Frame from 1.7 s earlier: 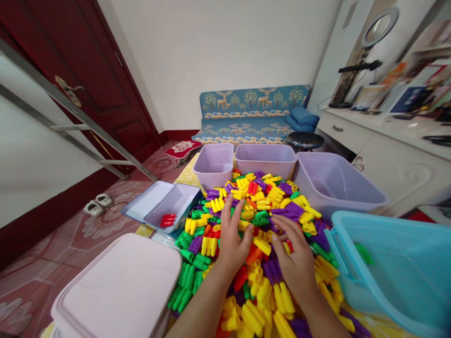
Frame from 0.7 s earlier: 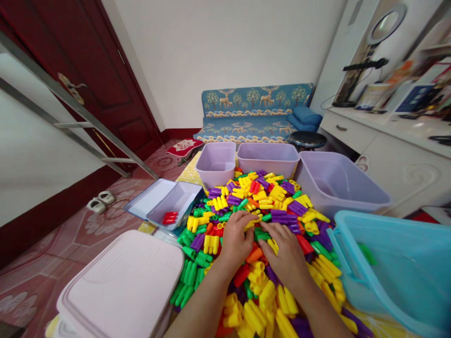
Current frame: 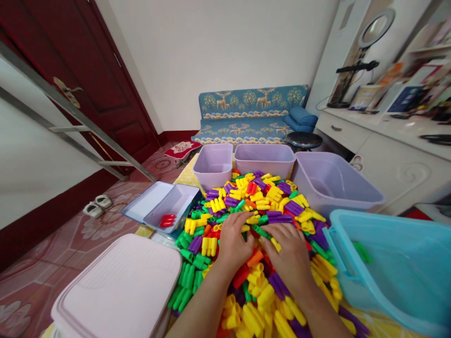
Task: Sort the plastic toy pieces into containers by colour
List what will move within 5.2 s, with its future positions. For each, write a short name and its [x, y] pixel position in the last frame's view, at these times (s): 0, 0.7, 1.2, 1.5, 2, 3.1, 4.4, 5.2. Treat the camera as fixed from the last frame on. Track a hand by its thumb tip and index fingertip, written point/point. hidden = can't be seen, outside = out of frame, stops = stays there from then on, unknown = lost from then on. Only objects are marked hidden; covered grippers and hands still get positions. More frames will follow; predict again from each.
green plastic toy piece: [261, 231] [354, 224] [370, 222] [369, 234] [366, 253] stops
left hand: [247, 232]/[255, 215] [248, 226]/[256, 222] [249, 226]/[256, 222] [249, 226]/[256, 222] [242, 219]/[246, 214] [245, 221]/[248, 208] [243, 222]/[247, 211] [247, 223]/[249, 208]
right hand: [265, 235]/[261, 229] [347, 236]/[337, 220] [396, 265]/[362, 213] [375, 254]/[361, 213] [278, 227]/[278, 209] [268, 232]/[269, 225] [272, 202]/[287, 184] [257, 214]/[254, 204]

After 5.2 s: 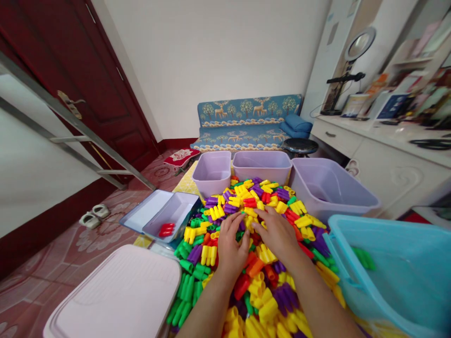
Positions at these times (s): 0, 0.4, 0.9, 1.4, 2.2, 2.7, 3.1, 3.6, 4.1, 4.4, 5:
yellow plastic toy piece: hidden hidden hidden hidden hidden [246, 227] [261, 226] [266, 214] [266, 148] hidden hidden
left hand: [246, 231]/[248, 215] [245, 231]/[246, 214] [244, 227]/[247, 232] [253, 234]/[254, 216] [240, 225]/[238, 220] [241, 225]/[243, 219] [241, 223]/[246, 218] [251, 206]/[252, 188] [250, 208]/[252, 196] [255, 211]/[253, 206] [252, 205]/[253, 198]
right hand: [256, 222]/[253, 211] [264, 220]/[266, 210] [277, 219]/[277, 215] [260, 231]/[253, 220] [254, 236]/[252, 214] [253, 229]/[251, 219] [265, 220]/[261, 215] [270, 213]/[271, 207] [263, 171]/[267, 161] [275, 204]/[274, 196] [273, 221]/[263, 201]

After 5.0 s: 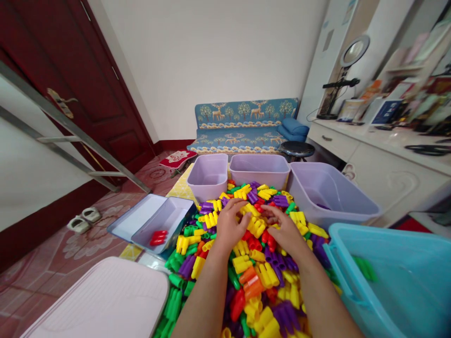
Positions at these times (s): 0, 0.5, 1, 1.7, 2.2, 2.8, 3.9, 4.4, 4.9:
left hand: [249, 213]/[250, 205] [250, 213]/[249, 208] [246, 211]/[246, 207] [247, 209]/[251, 207] [254, 217]/[250, 221] [250, 212]/[255, 212] [245, 213]/[249, 207] [246, 213]/[247, 202] [243, 208]/[244, 212]
right hand: [270, 229]/[260, 208] [263, 229]/[256, 209] [259, 224]/[256, 210] [257, 222]/[256, 216] [256, 223]/[255, 213] [256, 223]/[256, 207] [260, 222]/[258, 213] [260, 220]/[258, 213] [264, 220]/[261, 213]

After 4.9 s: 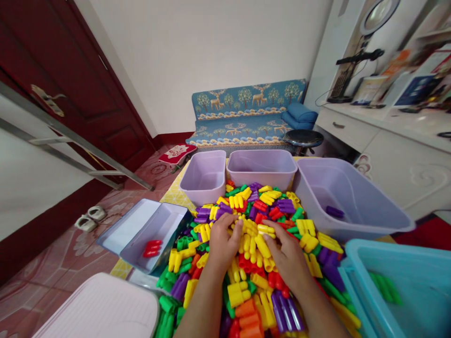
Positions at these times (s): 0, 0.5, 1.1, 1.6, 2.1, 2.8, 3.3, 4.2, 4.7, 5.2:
yellow plastic toy piece: [266, 230] [266, 230] [253, 252] [263, 241] [252, 229] [248, 223] [258, 210] hidden hidden hidden
left hand: [241, 220]/[243, 223] [245, 227]/[242, 243] [235, 218]/[239, 226] [251, 232]/[255, 229] [255, 231]/[256, 224] [251, 225]/[252, 219] [265, 211]/[268, 205] [312, 238]/[347, 233] [307, 242]/[349, 232] [282, 191]/[291, 179]
right hand: [266, 233]/[263, 222] [269, 233]/[269, 228] [254, 253]/[252, 251] [266, 242]/[263, 238] [263, 239]/[260, 229] [257, 250]/[256, 221] [276, 247]/[264, 210] [360, 211]/[348, 207] [341, 209]/[326, 204] [344, 217]/[343, 216]

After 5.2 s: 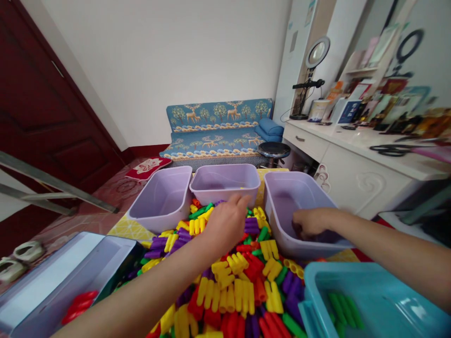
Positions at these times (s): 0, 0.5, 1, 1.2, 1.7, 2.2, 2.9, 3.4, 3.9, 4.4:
yellow plastic toy piece: [242, 188] [242, 188] [242, 188] [242, 188] [211, 193] [226, 192] hidden hidden hidden hidden
left hand: [241, 213]/[251, 198] [208, 203]/[218, 195] [208, 210]/[220, 202] [208, 209]/[220, 198] [216, 194]/[219, 189] [219, 197]/[222, 184] outside/[204, 328] outside/[197, 295] [182, 304]/[202, 273] [196, 320]/[203, 312]
right hand: [305, 233]/[304, 232] [251, 202]/[239, 189] [255, 207]/[246, 208] [253, 203]/[246, 205] [247, 204]/[238, 194] [239, 213]/[230, 194] outside/[212, 300] [212, 336]/[222, 274] [220, 308]/[216, 277] [201, 324]/[199, 300]

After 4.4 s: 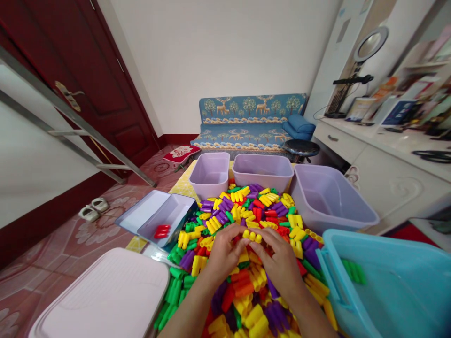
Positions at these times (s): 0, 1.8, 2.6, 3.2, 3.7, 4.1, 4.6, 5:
purple plastic toy piece: hidden hidden hidden [275, 212] [315, 203] stops
left hand: [250, 238]/[252, 237] [239, 231]/[244, 226] [243, 227]/[244, 224] [247, 237]/[252, 236] [248, 236]/[252, 235] [249, 237]/[253, 228] [244, 218]/[249, 211] [244, 204]/[246, 200]

